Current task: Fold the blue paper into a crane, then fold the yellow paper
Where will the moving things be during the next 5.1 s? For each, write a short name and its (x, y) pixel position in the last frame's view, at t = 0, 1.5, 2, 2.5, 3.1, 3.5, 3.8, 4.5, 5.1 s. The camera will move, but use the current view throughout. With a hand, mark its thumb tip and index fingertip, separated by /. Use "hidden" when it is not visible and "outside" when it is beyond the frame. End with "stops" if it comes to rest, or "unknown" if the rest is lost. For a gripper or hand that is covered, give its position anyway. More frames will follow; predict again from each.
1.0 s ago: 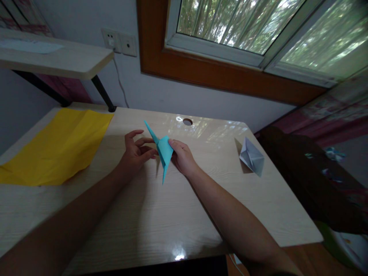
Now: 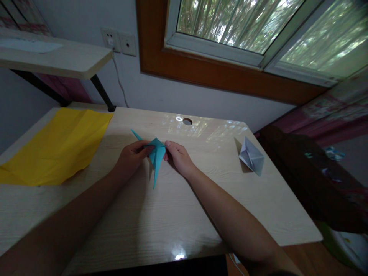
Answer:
left hand: (154, 147)/(155, 146) (151, 143)/(150, 140) (152, 144)/(152, 143) (154, 146)/(152, 144) (155, 146)/(154, 144) (155, 149)/(155, 145) (155, 148)/(155, 145) (155, 150)/(156, 146) (155, 152)/(159, 148)
right hand: (166, 142)/(164, 156) (158, 152)/(154, 149) (161, 150)/(159, 149) (163, 146)/(162, 146) (165, 144)/(167, 146) (166, 144)/(168, 143) (165, 144)/(170, 139) (168, 142)/(170, 142) (168, 141)/(168, 139)

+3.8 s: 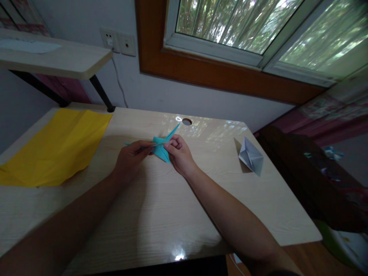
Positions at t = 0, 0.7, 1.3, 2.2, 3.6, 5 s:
blue paper crane: (160, 147) (161, 147) (163, 148) (156, 148) (153, 149) (154, 155)
left hand: (155, 148)/(155, 145) (155, 150)/(156, 146) (155, 152)/(159, 148) (153, 148)/(147, 140) (159, 152)/(154, 153) (154, 150)/(155, 159)
right hand: (165, 145)/(169, 140) (168, 142)/(170, 142) (168, 141)/(168, 139) (161, 146)/(161, 150) (161, 146)/(162, 149) (158, 152)/(162, 161)

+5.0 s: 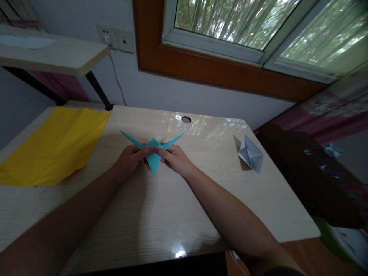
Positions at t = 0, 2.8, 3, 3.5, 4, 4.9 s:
left hand: (153, 148)/(153, 157) (154, 149)/(152, 164) (156, 150)/(154, 163) (155, 153)/(153, 165) (157, 154)/(154, 166) (155, 151)/(153, 161)

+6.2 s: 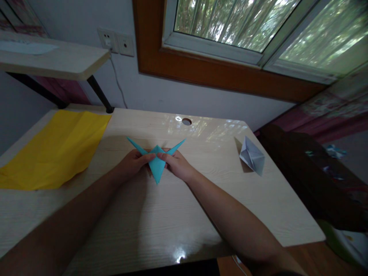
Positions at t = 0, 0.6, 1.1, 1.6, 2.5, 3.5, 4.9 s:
blue paper crane: (157, 161) (156, 163) (156, 162) (155, 159) (153, 150) (154, 155) (156, 149)
left hand: (156, 155)/(160, 161) (157, 155)/(159, 160) (155, 154)/(157, 160) (154, 152)/(153, 159) (155, 148)/(153, 151) (158, 154)/(154, 157) (147, 142)/(148, 151)
right hand: (157, 154)/(163, 163) (156, 154)/(160, 163) (157, 153)/(163, 162) (159, 150)/(164, 158) (161, 146)/(162, 150) (174, 138)/(170, 141) (161, 147)/(161, 150)

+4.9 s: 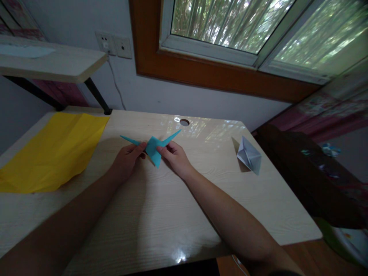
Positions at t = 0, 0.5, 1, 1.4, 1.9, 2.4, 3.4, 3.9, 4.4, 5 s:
blue paper crane: (154, 150) (156, 151) (160, 151) (161, 150) (162, 149) (164, 149) stops
left hand: (145, 143)/(146, 152) (138, 137)/(142, 137) (138, 139)/(138, 132) (139, 142)/(140, 136) (134, 138)/(142, 139) (141, 141)/(140, 133) (141, 141)/(143, 144) (143, 141)/(145, 145) stops

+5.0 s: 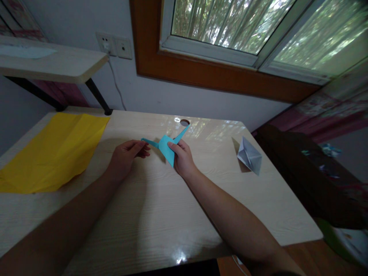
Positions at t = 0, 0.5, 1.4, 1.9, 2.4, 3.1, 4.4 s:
blue paper crane: (166, 149) (165, 150) (162, 151) (162, 150) (162, 146) (161, 146) (153, 149)
left hand: (145, 141)/(147, 146) (143, 141)/(146, 144) (141, 140)/(141, 145) (141, 139)/(142, 145) (151, 146)/(145, 142) (154, 156)/(147, 145) (151, 148)/(150, 146)
right hand: (169, 143)/(169, 144) (167, 145)/(168, 146) (164, 146)/(164, 148) (164, 146)/(164, 147) (166, 143)/(167, 149) (168, 141)/(168, 153) (160, 147)/(160, 153)

